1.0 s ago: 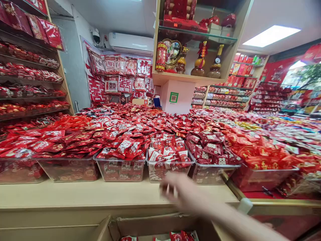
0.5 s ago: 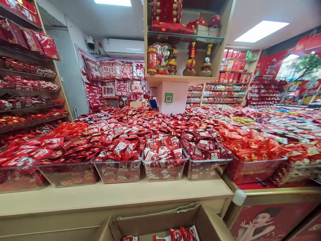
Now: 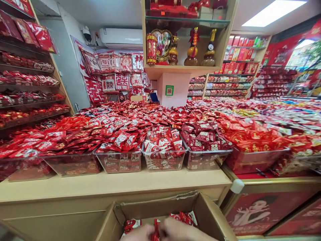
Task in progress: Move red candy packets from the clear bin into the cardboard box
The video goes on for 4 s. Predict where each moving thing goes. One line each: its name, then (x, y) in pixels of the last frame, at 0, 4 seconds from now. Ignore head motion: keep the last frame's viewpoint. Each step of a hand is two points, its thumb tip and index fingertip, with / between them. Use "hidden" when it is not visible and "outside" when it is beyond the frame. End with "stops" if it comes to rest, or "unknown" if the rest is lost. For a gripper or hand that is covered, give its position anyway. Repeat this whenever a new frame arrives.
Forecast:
red and white candy packet: (156, 231) (150, 226)
right hand: outside/(156, 238) outside/(146, 222)

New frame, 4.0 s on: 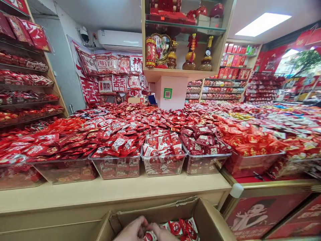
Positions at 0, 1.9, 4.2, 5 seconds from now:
red and white candy packet: (149, 236) (154, 218) (171, 132) hidden
left hand: outside/(151, 233) (154, 213)/(155, 219) unknown
right hand: outside/(145, 233) (158, 233)/(156, 225) (172, 137)/(171, 137) (168, 138)/(166, 137)

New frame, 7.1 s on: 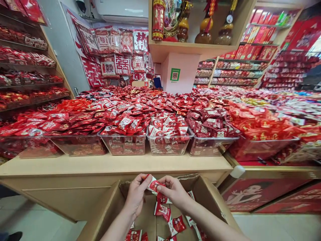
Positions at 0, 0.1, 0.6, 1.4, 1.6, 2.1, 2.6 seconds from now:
red and white candy packet: (154, 185) (156, 185) (158, 183) (159, 182) (162, 179) (158, 182) (159, 179)
left hand: (151, 175)/(150, 179) (151, 175)/(150, 178) (152, 175)/(151, 178) (158, 182)/(160, 181) (163, 190)/(162, 182) (158, 179)/(158, 185) (161, 185)/(162, 182)
right hand: (157, 186)/(158, 184) (158, 183)/(160, 183) (158, 183)/(161, 180) (164, 180)/(161, 179) (163, 176)/(166, 179) (158, 188)/(160, 179) (159, 181)/(160, 180)

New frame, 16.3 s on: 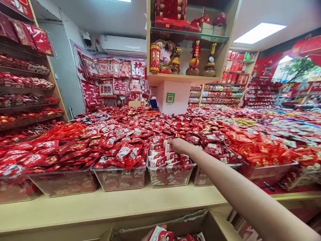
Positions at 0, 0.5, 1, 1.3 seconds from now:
small bunch of red and white candy packets: hidden hidden (144, 239) (158, 234)
right hand: (173, 146)/(169, 147) (163, 134)/(167, 134) (182, 165)/(181, 167) (175, 221)/(175, 225)

